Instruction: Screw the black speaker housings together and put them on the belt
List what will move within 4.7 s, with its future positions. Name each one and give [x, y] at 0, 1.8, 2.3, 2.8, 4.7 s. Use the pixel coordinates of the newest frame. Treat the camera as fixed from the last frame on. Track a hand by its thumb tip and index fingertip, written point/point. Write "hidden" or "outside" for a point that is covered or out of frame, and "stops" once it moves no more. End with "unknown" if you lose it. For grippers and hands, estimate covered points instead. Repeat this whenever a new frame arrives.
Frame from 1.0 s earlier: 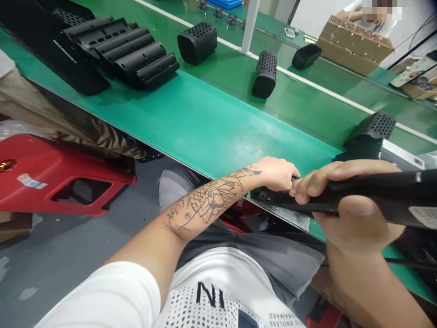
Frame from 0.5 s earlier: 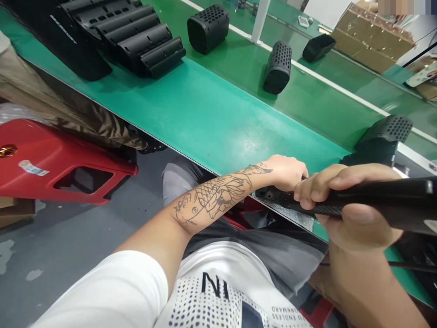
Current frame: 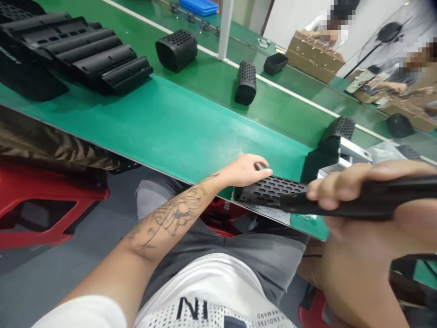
black electric screwdriver: [369, 198] hidden hidden [403, 232] [397, 228]
black perforated speaker housing: [271, 191] [297, 103] stops
black perforated speaker housing: [246, 82] [255, 77] [290, 191] [286, 193] [284, 190]
left hand: [271, 178]/[271, 169] [253, 97]/[234, 86] [243, 210]/[251, 173] [241, 209]/[250, 172] [241, 206]/[250, 169]

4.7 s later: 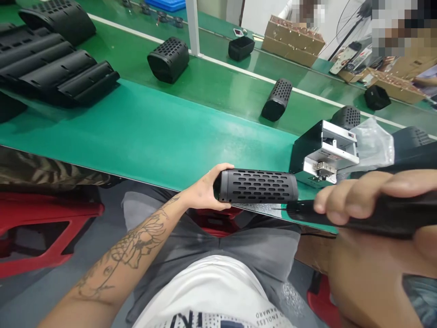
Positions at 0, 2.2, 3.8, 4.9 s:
black electric screwdriver: [372, 215] [338, 217] [412, 161] [396, 188]
left hand: [228, 206]/[233, 167] [235, 207]/[238, 168] [247, 243]/[278, 241] [258, 196]/[273, 168]
right hand: [435, 224]/[398, 189] [360, 263]/[331, 208] [386, 148]/[388, 152] [358, 186]/[348, 176]

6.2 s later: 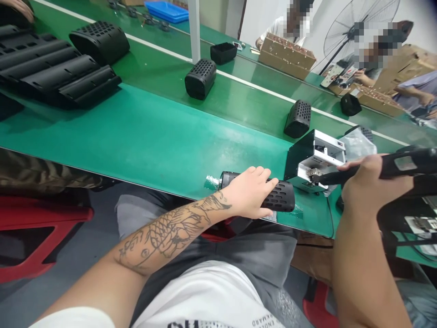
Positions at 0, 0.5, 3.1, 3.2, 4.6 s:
black electric screwdriver: [379, 169] [348, 209] [338, 213] [329, 209] [387, 165]
left hand: [271, 210]/[274, 182] [264, 188]/[262, 179] [268, 190]/[261, 178] [267, 190]/[261, 180] [238, 209]/[242, 171]
right hand: [365, 158]/[360, 163] [376, 219]/[357, 191] [366, 221]/[346, 191] [335, 221]/[319, 189] [393, 154]/[393, 156]

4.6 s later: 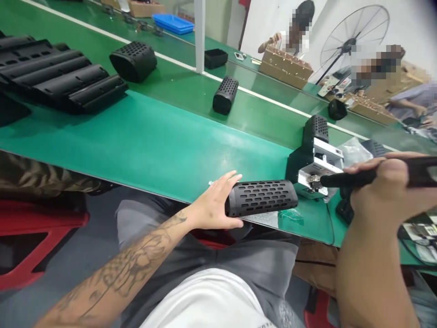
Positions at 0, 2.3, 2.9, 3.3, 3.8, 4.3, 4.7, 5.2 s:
black electric screwdriver: [386, 174] [365, 226] [349, 214] [354, 213] [383, 180] [366, 227] [339, 211] [329, 213]
black perforated speaker housing: [262, 198] [278, 121] stops
black perforated speaker housing: [225, 95] [260, 196] [258, 194] [258, 195] [262, 197] [261, 200] [258, 199] [256, 200]
left hand: [241, 215]/[245, 177] [227, 213]/[234, 178] [228, 214]/[235, 178] [228, 214]/[234, 177] [232, 216]/[237, 180] [233, 217]/[238, 181] stops
right hand: [391, 164]/[391, 166] [391, 231]/[376, 214] [348, 219]/[340, 205] [347, 218]/[340, 207] [365, 170]/[363, 173] [387, 238]/[363, 212] [317, 216]/[308, 201] [311, 223]/[304, 207]

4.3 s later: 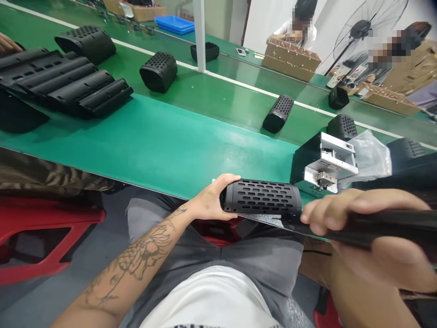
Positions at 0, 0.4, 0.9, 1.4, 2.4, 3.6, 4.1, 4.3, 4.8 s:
black electric screwdriver: [376, 228] [343, 210] [333, 212] [412, 188] [324, 218] [355, 196] [400, 176] [419, 184] [399, 226]
left hand: [236, 215]/[241, 178] [237, 217]/[243, 178] [238, 217]/[244, 179] [236, 215]/[241, 178] [241, 217]/[244, 178] [247, 215]/[237, 182] [256, 252]/[268, 257] [260, 229]/[285, 215] [271, 214]/[274, 177]
right hand: [400, 241]/[373, 211] [318, 216]/[310, 200] [313, 222]/[306, 205] [411, 170]/[409, 166] [315, 246]/[297, 204] [367, 192]/[347, 182] [380, 164]/[376, 169] [402, 168]/[402, 173] [370, 221]/[368, 202]

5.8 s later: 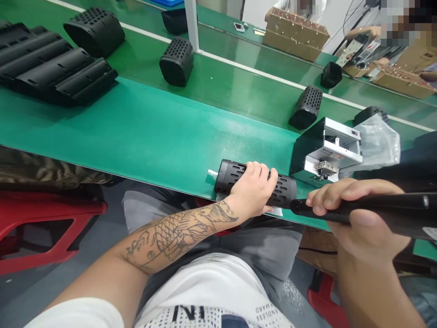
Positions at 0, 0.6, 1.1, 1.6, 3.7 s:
black electric screwdriver: [372, 209] [374, 209] [414, 161] hidden hidden
left hand: [270, 206]/[272, 169] [270, 206]/[272, 169] [278, 204]/[270, 170] [266, 174]/[248, 178] [263, 187]/[263, 170]
right hand: [352, 213]/[347, 200] [345, 216]/[338, 203] [396, 150]/[394, 151] unknown

